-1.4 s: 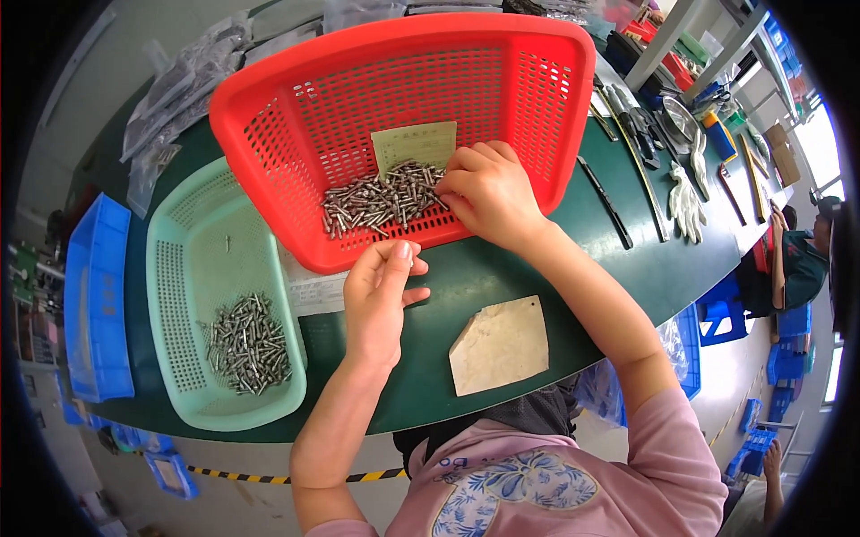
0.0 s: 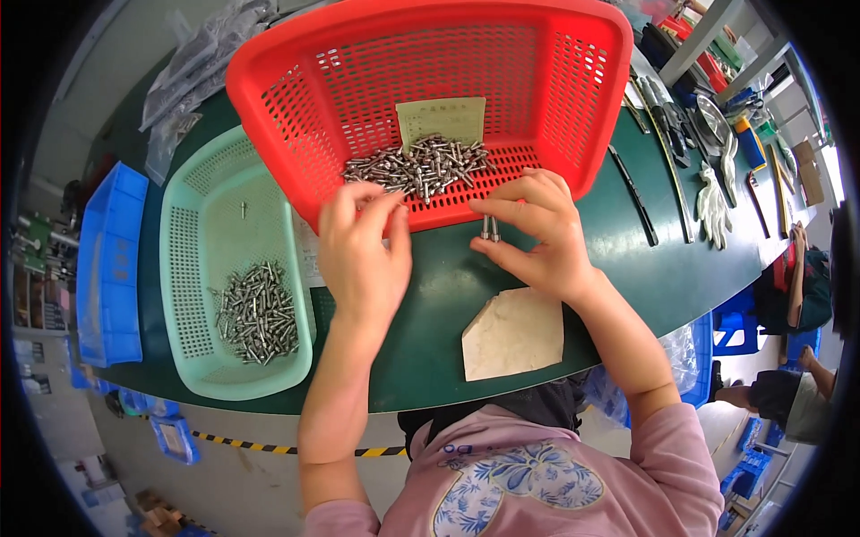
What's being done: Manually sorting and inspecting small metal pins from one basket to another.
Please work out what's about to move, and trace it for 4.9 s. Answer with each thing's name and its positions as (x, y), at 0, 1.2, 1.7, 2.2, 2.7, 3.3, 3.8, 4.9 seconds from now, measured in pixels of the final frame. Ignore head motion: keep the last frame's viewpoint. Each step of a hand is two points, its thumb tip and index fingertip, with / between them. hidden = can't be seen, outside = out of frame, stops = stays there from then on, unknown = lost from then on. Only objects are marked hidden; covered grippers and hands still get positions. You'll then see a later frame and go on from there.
bunch of small metal pins: (489, 228) (474, 254) (480, 274) (476, 314) (475, 315) (487, 283) (478, 286) (486, 311)
left hand: (404, 211)/(402, 200) (444, 255)/(459, 251) (451, 278)/(460, 251) (476, 301)/(496, 283) (471, 301)/(489, 287) (428, 272)/(437, 246) (478, 301)/(493, 287) (474, 291)/(495, 281)
right hand: (481, 246)/(475, 210) (472, 269)/(468, 229) (474, 300)/(467, 253) (470, 334)/(455, 293) (471, 339)/(455, 291) (475, 303)/(472, 255) (471, 291)/(464, 246) (480, 342)/(456, 295)

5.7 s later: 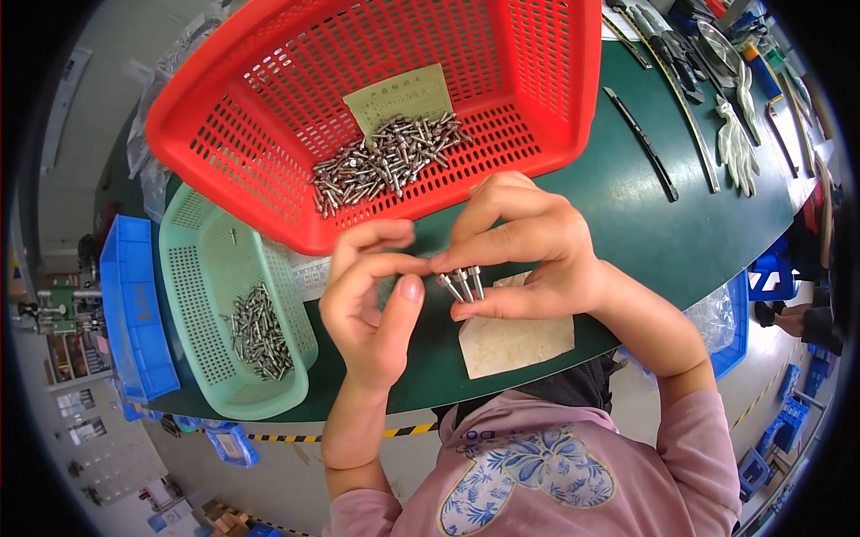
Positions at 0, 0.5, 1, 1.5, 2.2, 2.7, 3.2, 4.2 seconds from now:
bunch of small metal pins: (462, 285) (455, 285) (456, 289) (459, 288) hidden hidden hidden (434, 224)
left hand: (415, 282)/(418, 252) (469, 301)/(487, 287) (473, 302)/(488, 281) (473, 301)/(488, 281) (248, 344)/(234, 328) (421, 231)/(407, 216) (427, 226)/(429, 196) (422, 228)/(439, 213)
right hand: (462, 313)/(443, 270) (464, 294)/(438, 264) (464, 290)/(439, 256) (463, 289)/(441, 260) (487, 184)/(481, 161) (450, 145)/(463, 145) (449, 214)/(466, 214) (464, 238)/(472, 229)

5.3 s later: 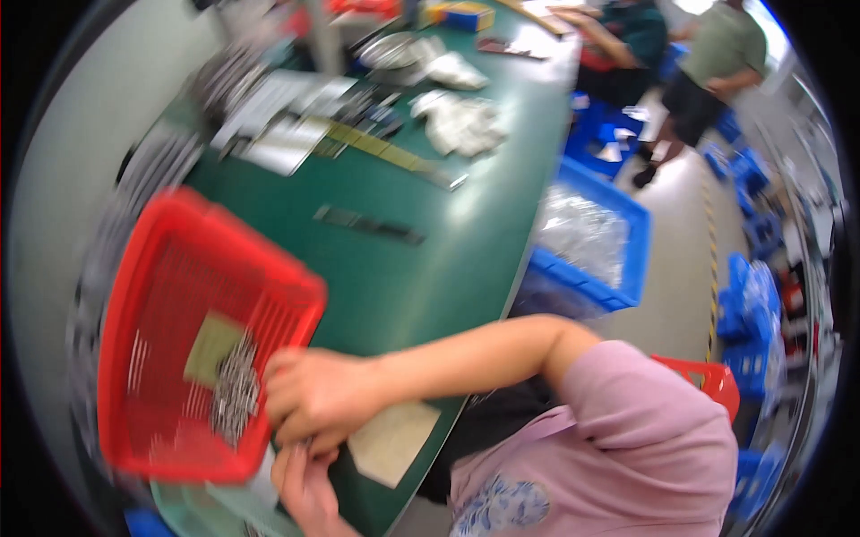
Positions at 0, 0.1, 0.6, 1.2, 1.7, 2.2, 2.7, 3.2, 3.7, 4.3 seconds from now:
bunch of small metal pins: (319, 419) (321, 420) (327, 446) (335, 452) (334, 452) (314, 451) (324, 438) stops
left hand: (293, 444)/(302, 424) (297, 433)/(317, 418) (319, 439)/(303, 431) (321, 446)/(321, 440) (329, 443)/(317, 439) (321, 445)/(302, 436) (333, 445)/(334, 432) (338, 445)/(335, 429) (300, 463)/(286, 441) (324, 441)/(309, 443)
right hand: (313, 449)/(297, 436) (323, 433)/(301, 420) (336, 455)/(308, 440) (346, 466)/(314, 451) (345, 465)/(315, 452) (337, 448)/(286, 431) (335, 435)/(290, 436) (341, 439)/(302, 445) (340, 444)/(301, 445) (345, 463)/(301, 450)

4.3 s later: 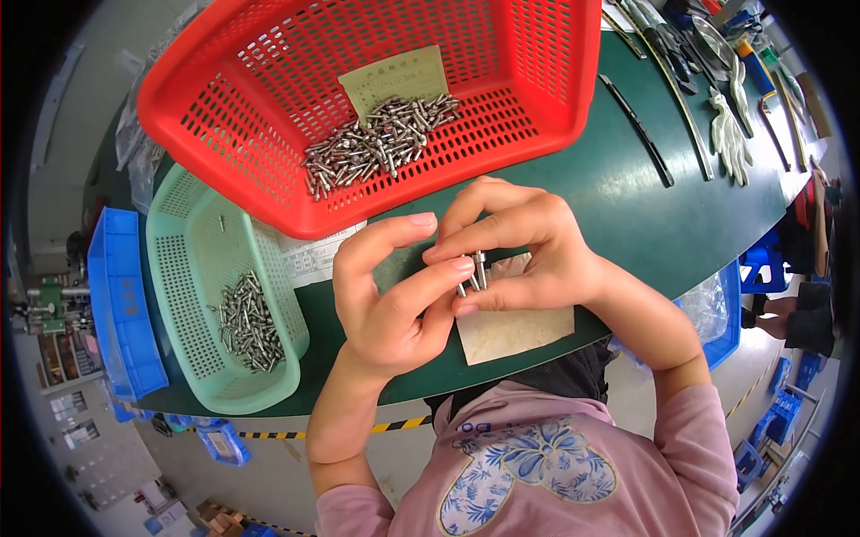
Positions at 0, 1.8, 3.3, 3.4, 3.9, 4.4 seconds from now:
bunch of small metal pins: (472, 274) (450, 281) (449, 267) (454, 266) (272, 287) hidden
left hand: (453, 269)/(464, 262) (458, 279)/(461, 254) (460, 280)/(462, 262) (465, 274)/(465, 253) (275, 290)/(264, 270) (379, 203)/(369, 182)
right hand: (461, 311)/(436, 262) (472, 313)/(442, 248) (472, 268)/(449, 244) (477, 263)/(451, 237) (487, 233)/(466, 195) (421, 178)/(418, 151)

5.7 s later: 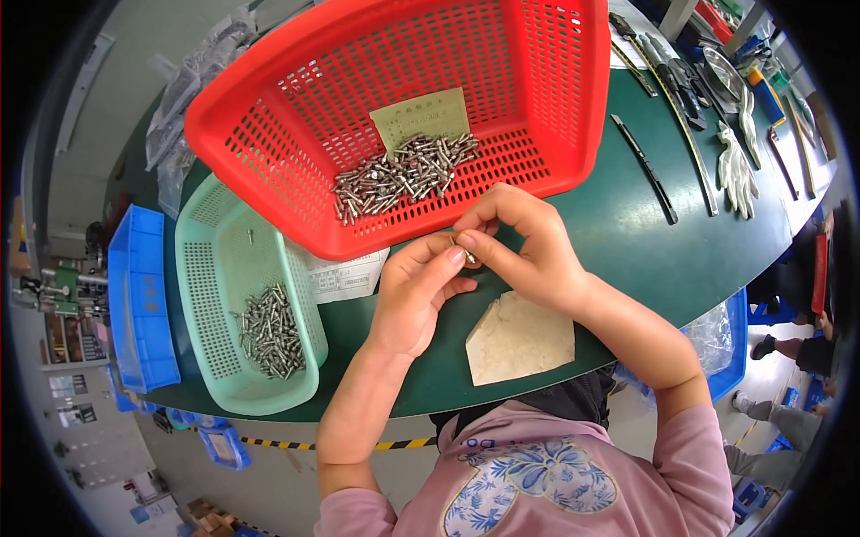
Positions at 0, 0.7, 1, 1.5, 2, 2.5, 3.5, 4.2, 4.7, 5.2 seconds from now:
bunch of small metal pins: (465, 251) (465, 265) (479, 219) (465, 230) (461, 232) (465, 249) (472, 280) (471, 274) hidden hidden
left hand: (455, 253)/(471, 254) (447, 263)/(462, 268) (395, 188)/(384, 189) (403, 190)/(405, 186) (437, 250)/(438, 229) (440, 269)/(440, 247) (460, 275)/(475, 272) (445, 261)/(478, 273) (394, 248)/(413, 231) (386, 240)/(407, 225)
right hand: (465, 239)/(469, 229) (471, 282)/(457, 247) (483, 240)/(476, 206) (470, 248)/(468, 219) (469, 251)/(466, 214) (476, 267)/(469, 229) (474, 280)/(456, 253) (464, 288)/(451, 248) (415, 282)/(418, 252) (411, 277)/(410, 245)

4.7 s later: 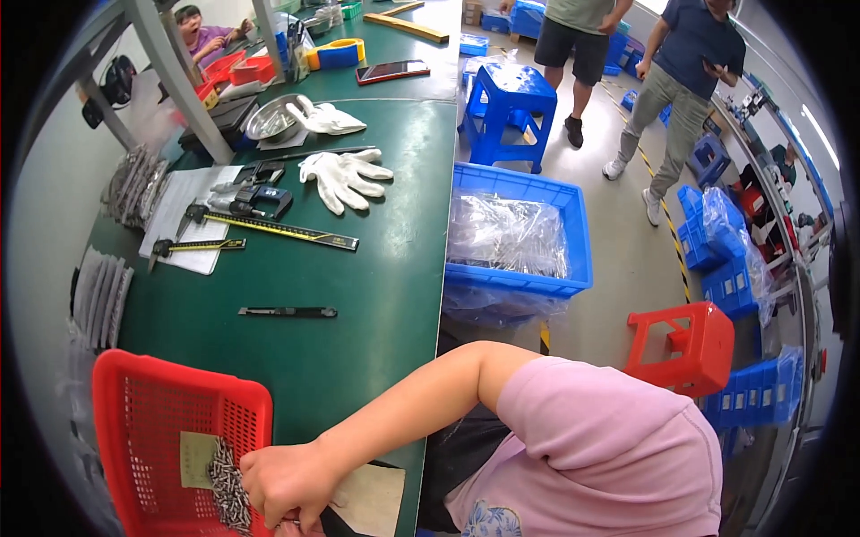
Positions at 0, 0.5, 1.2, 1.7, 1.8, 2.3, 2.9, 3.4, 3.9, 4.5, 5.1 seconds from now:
bunch of small metal pins: hidden hidden hidden hidden hidden (294, 511) (300, 512) (312, 526) (319, 528) (317, 529) (308, 520)
left hand: (279, 523)/(276, 502) (272, 525)/(271, 501) (274, 524)/(269, 503) (275, 525)/(271, 499) (276, 528)/(272, 502) (277, 526)/(288, 499) (284, 532)/(298, 502) (312, 521)/(290, 521) (325, 523)/(306, 520) (317, 522)/(298, 522) outside/(315, 508)
right hand: (305, 528)/(283, 517) (301, 529)/(277, 518) (298, 530)/(278, 517) (299, 526)/(280, 512) (299, 527)/(281, 514) (306, 523)/(270, 512) (315, 526)/(277, 515) (324, 536)/(289, 529) outside/(302, 536) outside/(300, 536) (308, 531)/(276, 519)

